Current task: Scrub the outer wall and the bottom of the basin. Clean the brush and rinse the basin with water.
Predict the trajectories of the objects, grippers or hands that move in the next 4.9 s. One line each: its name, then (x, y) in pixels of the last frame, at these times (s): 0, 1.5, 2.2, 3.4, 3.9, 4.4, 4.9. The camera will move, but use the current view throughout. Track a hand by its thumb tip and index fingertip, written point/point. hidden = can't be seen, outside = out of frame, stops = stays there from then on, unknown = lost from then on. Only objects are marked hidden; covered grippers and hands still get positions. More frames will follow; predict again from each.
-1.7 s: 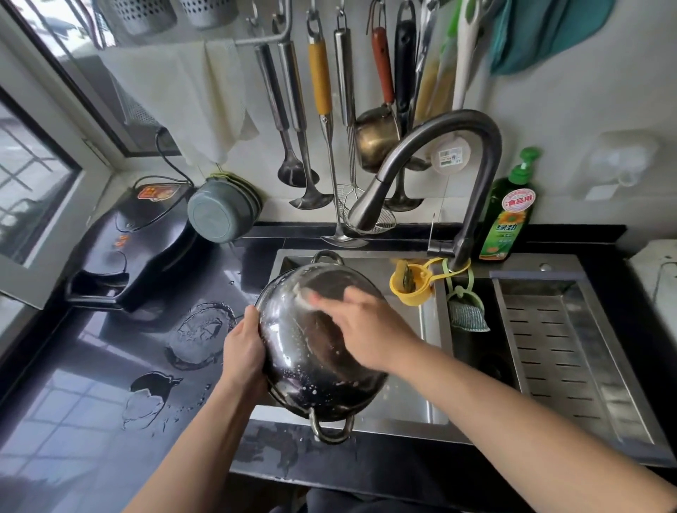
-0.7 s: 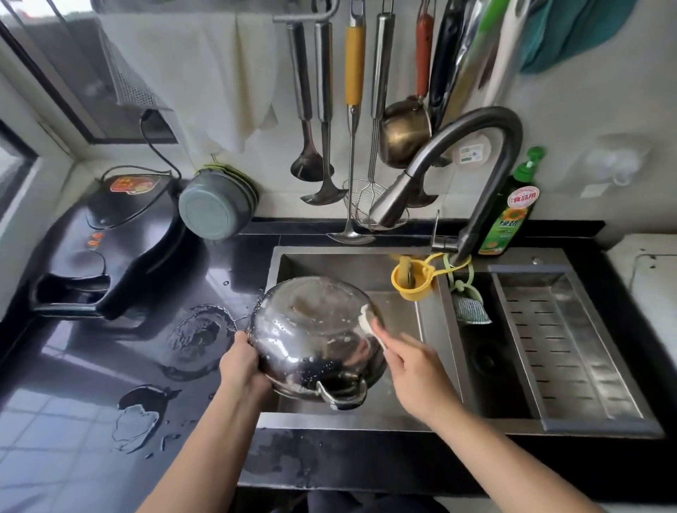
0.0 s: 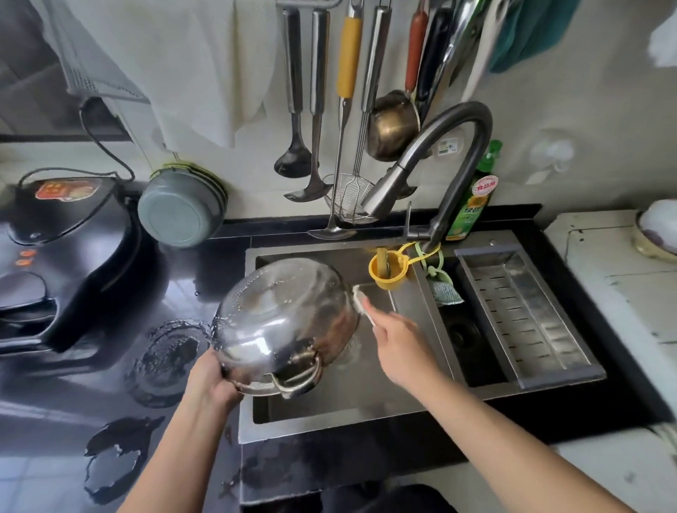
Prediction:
steel basin with two handles: (284, 326) (341, 363) (323, 317) (325, 331) stops
white cleaning brush: (363, 305) (400, 324) (420, 258) (396, 309) (338, 323) (338, 325) (336, 336)
left hand: (233, 348)/(249, 331) (288, 342)/(303, 346) (359, 324)/(358, 328) (341, 288)/(342, 301) (317, 310)/(330, 309) (317, 307)/(329, 309) (314, 317)/(326, 317)
right hand: (377, 319)/(365, 284) (418, 332)/(397, 311) (426, 269)/(426, 280) (388, 300)/(383, 304) (330, 315)/(324, 320) (327, 313)/(321, 318) (326, 327)/(321, 334)

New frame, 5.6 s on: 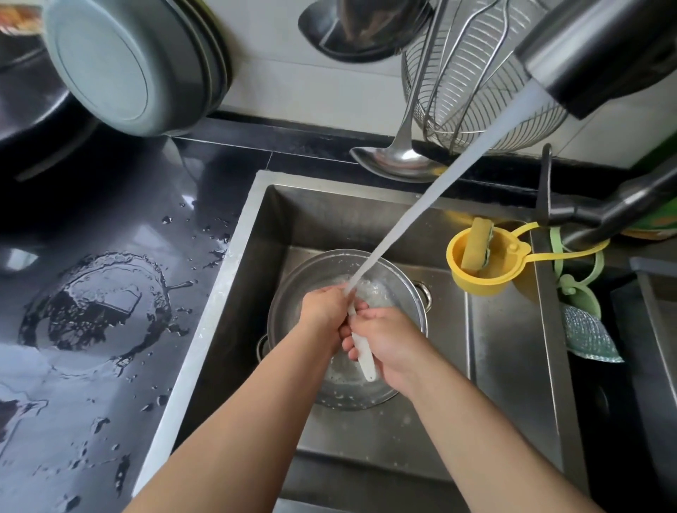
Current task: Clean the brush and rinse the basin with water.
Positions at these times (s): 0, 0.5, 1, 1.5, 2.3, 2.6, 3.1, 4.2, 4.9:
white cleaning brush: (360, 338) (341, 327) (326, 371) (333, 362) (330, 359) (327, 361) (361, 324) (491, 221) (491, 221)
pull-out faucet spray head: (598, 48) (598, 48) (598, 48) (598, 48) (598, 48) (598, 48) (598, 48) (598, 48) (611, 29)
left hand: (348, 291)/(358, 300) (334, 297)/(348, 302) (317, 316)/(337, 302) (326, 316)/(344, 312) (333, 304)/(350, 305) (331, 293)/(351, 309) (313, 351)/(327, 330) (307, 380)/(319, 383) (256, 412)/(268, 426)
right hand: (348, 320)/(338, 328) (344, 332)/(338, 351) (330, 283)/(325, 270) (328, 268)/(316, 268) (347, 309)/(327, 298) (329, 292)/(317, 303) (371, 296)/(367, 302) (573, 213)/(571, 205) outside

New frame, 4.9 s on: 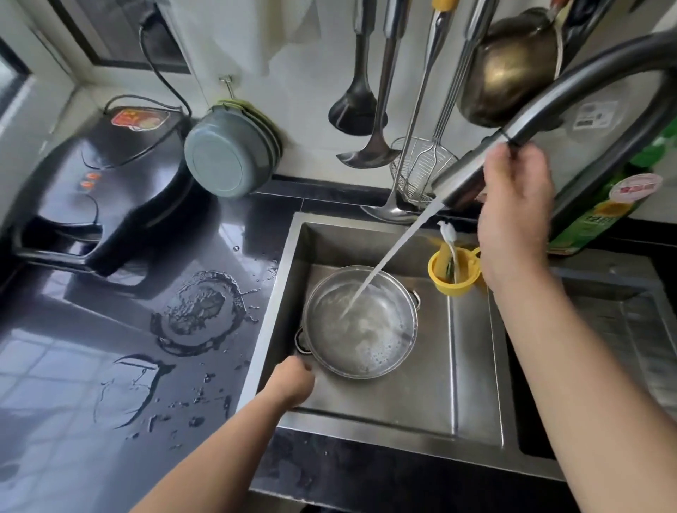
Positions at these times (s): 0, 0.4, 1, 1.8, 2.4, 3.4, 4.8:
pull-out faucet spray head: (473, 171) (413, 306) (385, 323) (356, 287) (379, 252) (439, 320) (440, 322)
left hand: (302, 374)/(310, 384) (309, 382)/(318, 384) (320, 376)/(318, 385) (321, 377)/(317, 389) (321, 377)/(316, 389) (324, 376)/(318, 390) (341, 369)/(345, 371)
right hand: (497, 147)/(491, 148) (409, 291)/(424, 295) (382, 315)/(393, 314) (350, 279)/(365, 272) (380, 244)/(394, 243) (433, 307)/(447, 306) (433, 312)/(456, 320)

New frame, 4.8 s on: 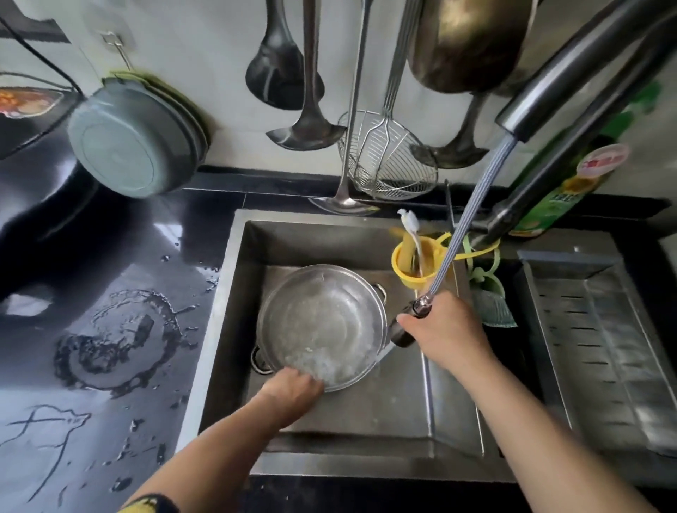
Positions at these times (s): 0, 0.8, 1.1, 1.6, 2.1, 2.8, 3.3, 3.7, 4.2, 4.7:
steel basin with two handles: (322, 327) (356, 375) (353, 370) (331, 337) (320, 329) (331, 340) (332, 337) (336, 331) (335, 337) (342, 339)
pull-out faucet spray head: (408, 325) (372, 289) (368, 301) (377, 328) (390, 330) (358, 335) (355, 334) (360, 329) (349, 327) (359, 330)
left hand: (304, 385)/(310, 385) (356, 376)/(372, 359) (357, 356)/(370, 346) (317, 316)/(326, 305) (279, 362)/(286, 349) (303, 359)/(320, 362) (319, 366)/(320, 357) (332, 354)/(331, 342) (319, 340)/(325, 343) (329, 353)/(328, 345)
right hand: (400, 315)/(425, 323) (372, 271)/(368, 263) (369, 278)/(368, 276) (380, 308)/(372, 300) (392, 311)/(384, 303) (362, 314)/(354, 306) (360, 310)/(353, 302) (363, 312)/(358, 300) (356, 311)/(354, 298) (366, 312)/(363, 300)

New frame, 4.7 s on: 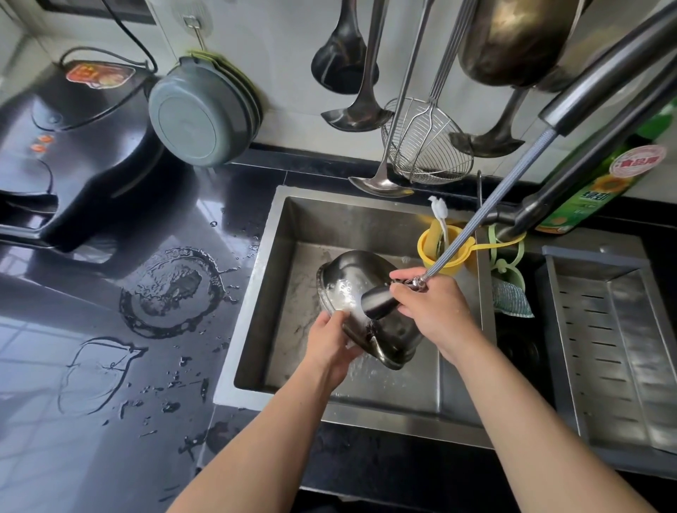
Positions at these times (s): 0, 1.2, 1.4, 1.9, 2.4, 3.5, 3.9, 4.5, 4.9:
steel basin with two handles: (368, 307) (363, 303) (355, 294) (340, 278) (358, 302) (373, 307) (351, 299) (362, 321) (362, 334)
pull-out faucet spray head: (385, 299) (380, 298) (390, 300) (402, 301) (385, 297) (402, 289) (439, 309) (386, 297) (425, 304)
left hand: (353, 321)/(354, 314) (338, 302)/(342, 297) (308, 295)/(330, 289) (357, 320)/(349, 294) (330, 297)/(351, 294) (374, 300)/(383, 305) (306, 297)/(331, 291) (310, 315)/(335, 322) (306, 325)/(332, 329)
right hand: (393, 284)/(391, 273) (388, 284)/(385, 275) (399, 284)/(396, 275) (413, 283)/(410, 275) (393, 279)/(391, 273) (412, 275)/(410, 265) (445, 293)/(443, 289) (396, 282)/(395, 273) (428, 280)/(426, 283)

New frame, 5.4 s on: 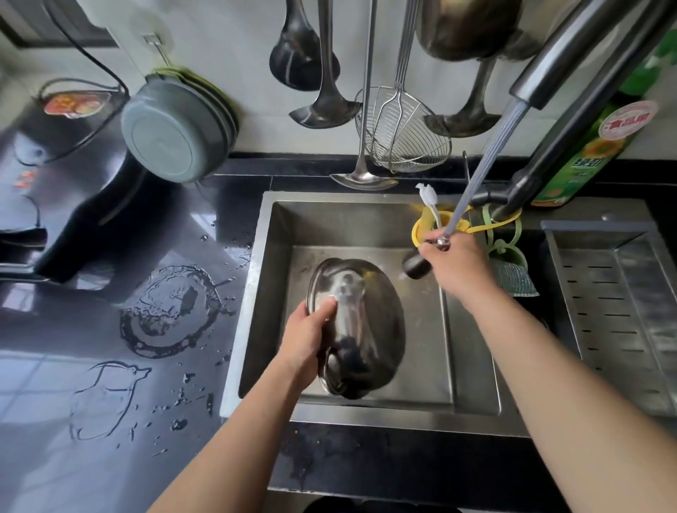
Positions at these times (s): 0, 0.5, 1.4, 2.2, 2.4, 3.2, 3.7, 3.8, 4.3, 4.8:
steel basin with two handles: (357, 327) (361, 318) (374, 316) (370, 310) (367, 311) (366, 315) (363, 331) (358, 328) (342, 320) (310, 359)
pull-out faucet spray head: (421, 261) (426, 259) (375, 256) (431, 324) (453, 306) (369, 304) (441, 256) stops
thin metal faucet lever: (467, 171) (467, 171) (467, 171) (467, 171) (467, 171) (467, 171) (477, 170) (468, 167) (485, 169) (485, 169)
left hand: (335, 301)/(340, 302) (328, 379)/(336, 378) (336, 384)/(340, 386) (333, 377)/(334, 383) (331, 376)/(332, 385) (323, 386)/(330, 388) (360, 300)/(356, 312) (334, 266)/(334, 292) (286, 320)/(288, 313) (231, 382)/(227, 383)
right hand: (424, 242)/(422, 235) (437, 243)/(434, 235) (384, 243)/(383, 233) (435, 306)/(430, 306) (457, 287)/(449, 284) (378, 282)/(375, 280) (466, 227)/(449, 225) (459, 216)/(444, 201) (498, 228)/(486, 222) (466, 365)/(453, 363)

